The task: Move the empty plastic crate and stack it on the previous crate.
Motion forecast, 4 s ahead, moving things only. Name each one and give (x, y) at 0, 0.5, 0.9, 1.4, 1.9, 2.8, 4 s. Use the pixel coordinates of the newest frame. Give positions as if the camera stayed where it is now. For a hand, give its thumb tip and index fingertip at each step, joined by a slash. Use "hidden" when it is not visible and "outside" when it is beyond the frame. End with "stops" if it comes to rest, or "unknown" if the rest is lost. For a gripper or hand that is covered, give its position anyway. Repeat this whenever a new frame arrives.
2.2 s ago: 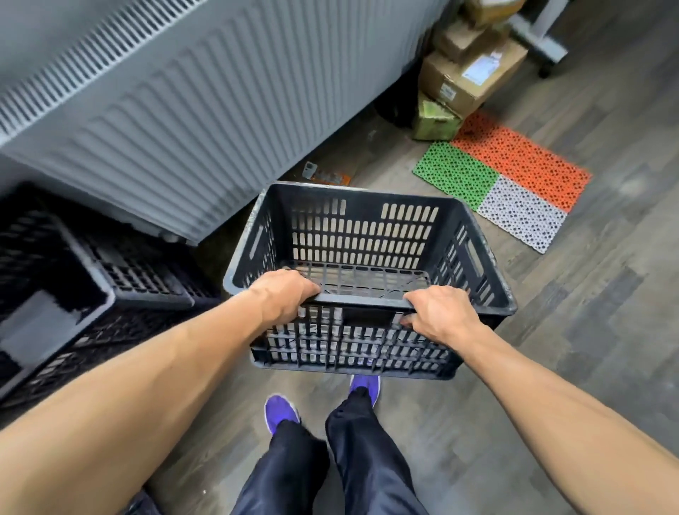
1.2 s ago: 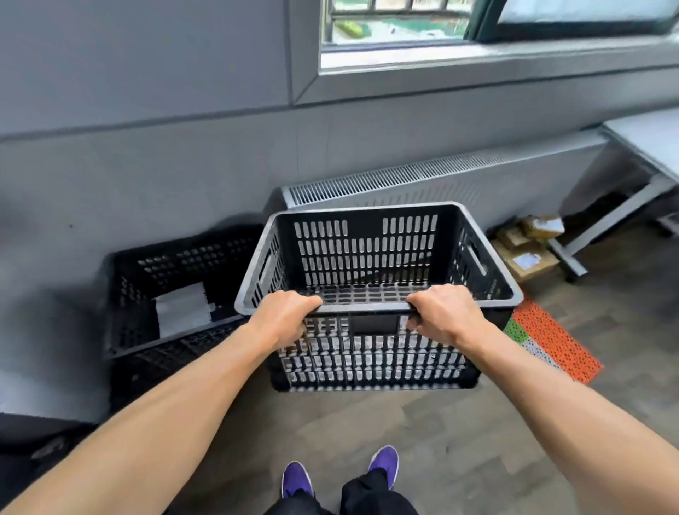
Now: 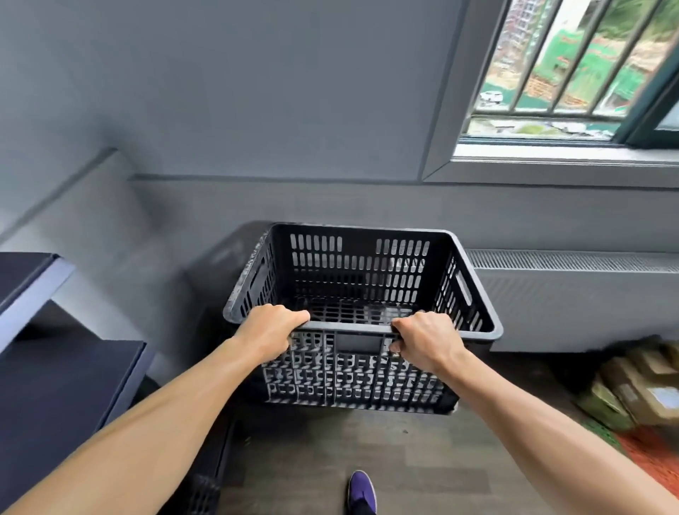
black slotted crate with rounded rim: (361, 314) (321, 282) (298, 264) (289, 258) (288, 267) (294, 270) (294, 272)
left hand: (279, 331)/(299, 320) (247, 316)/(264, 306) (227, 294)/(248, 290) (225, 291)/(243, 289) (228, 306)/(243, 305) (300, 303)/(299, 306) (235, 313)/(240, 310)
right hand: (391, 336)/(402, 331) (348, 303)/(356, 296) (325, 292)/(330, 284) (311, 294)/(318, 290) (309, 310)/(320, 305) (344, 312)/(354, 311) (309, 313)/(316, 307)

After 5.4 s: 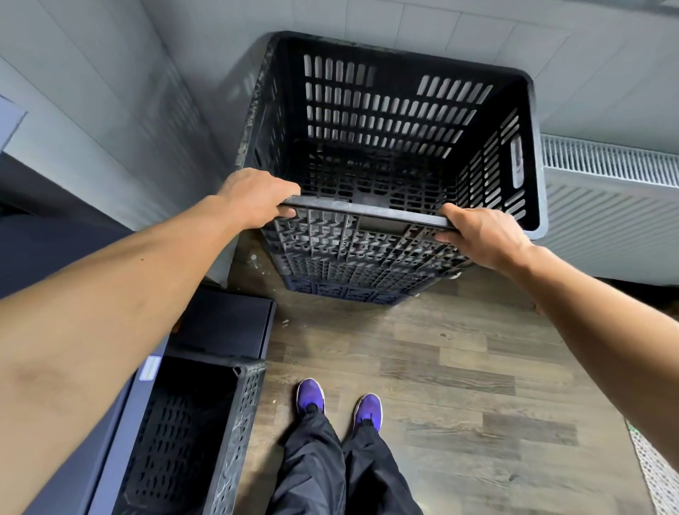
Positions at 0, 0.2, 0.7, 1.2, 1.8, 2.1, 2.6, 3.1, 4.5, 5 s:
left hand: (288, 203)/(285, 198) (297, 208)/(288, 203) (300, 215)/(294, 213) (273, 206)/(301, 194) (274, 198)/(290, 200) (288, 201)/(291, 200) (308, 208)/(299, 209) (321, 221)/(306, 207) (411, 225)/(379, 220) (409, 225)/(374, 219)
right hand: (437, 235)/(450, 218) (456, 238)/(467, 223) (456, 236)/(464, 223) (462, 234)/(464, 223) (456, 231)/(459, 222) (455, 233)/(462, 225) (454, 234)/(461, 227) (449, 236)/(456, 232) stops

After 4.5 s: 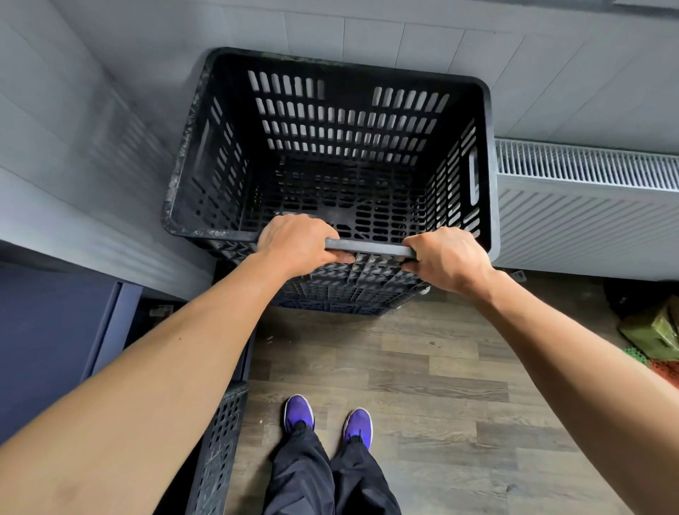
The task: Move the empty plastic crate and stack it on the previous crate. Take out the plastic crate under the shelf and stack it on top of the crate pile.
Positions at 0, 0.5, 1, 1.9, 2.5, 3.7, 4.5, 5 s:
black slotted crate with rounded rim: (339, 172) (339, 167) (346, 177) (366, 173) (365, 170) (281, 241) stops
black crate with oval emblem and corner posts: (210, 451) (210, 451) (210, 451) (210, 451) (210, 451) (210, 451) (139, 477) (163, 469)
left hand: (357, 254)/(327, 248) (356, 253)/(323, 246) (318, 275)/(317, 227) (206, 233)/(226, 227) (214, 270)/(204, 227) outside outside outside
right hand: (402, 260)/(410, 259) (402, 257)/(410, 258) (383, 264)/(390, 244) (243, 251)/(271, 243) (263, 265)/(266, 234) (236, 512)/(212, 495) (212, 493)/(177, 491) (216, 480)/(203, 469)

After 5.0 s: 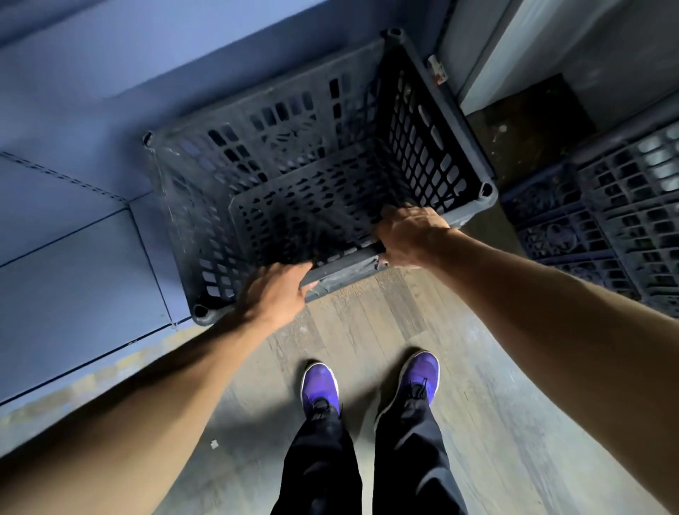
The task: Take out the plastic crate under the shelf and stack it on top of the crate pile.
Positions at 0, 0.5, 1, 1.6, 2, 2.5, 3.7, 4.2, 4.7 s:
black crate with oval emblem and corner posts: (318, 186) (371, 239) (566, 417) hidden hidden hidden hidden hidden hidden
left hand: (309, 282)/(309, 273) (329, 320)/(328, 285) (439, 510)/(460, 426) unknown
right hand: (381, 247)/(375, 224) (426, 304)/(433, 285) outside unknown

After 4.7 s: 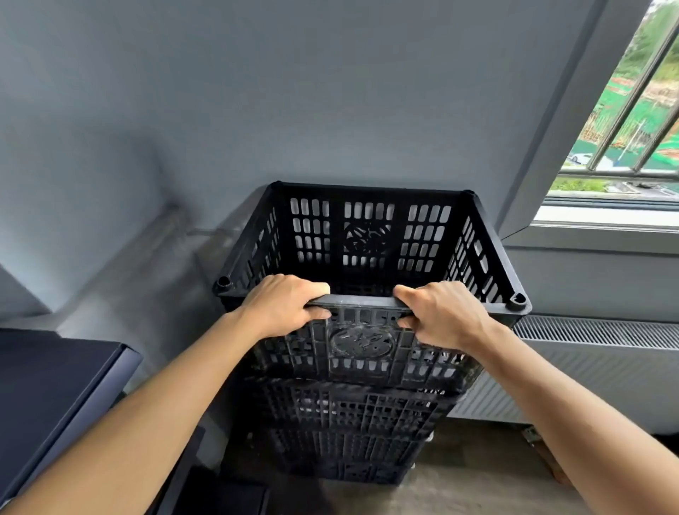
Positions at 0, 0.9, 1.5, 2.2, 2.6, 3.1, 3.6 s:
black crate with oval emblem and corner posts: (366, 287) (352, 297) stops
left hand: (332, 309)/(314, 303) (321, 317)/(295, 311) (321, 316)/(301, 307) (316, 320)/(294, 314) (319, 322)/(312, 300) (324, 314)/(311, 306) (324, 316)/(316, 293)
right hand: (399, 316)/(407, 300) (391, 326)/(407, 318) (392, 326)/(409, 318) (387, 328)/(404, 319) (385, 330)/(403, 322) (390, 325)/(407, 317) (387, 330)/(404, 312)

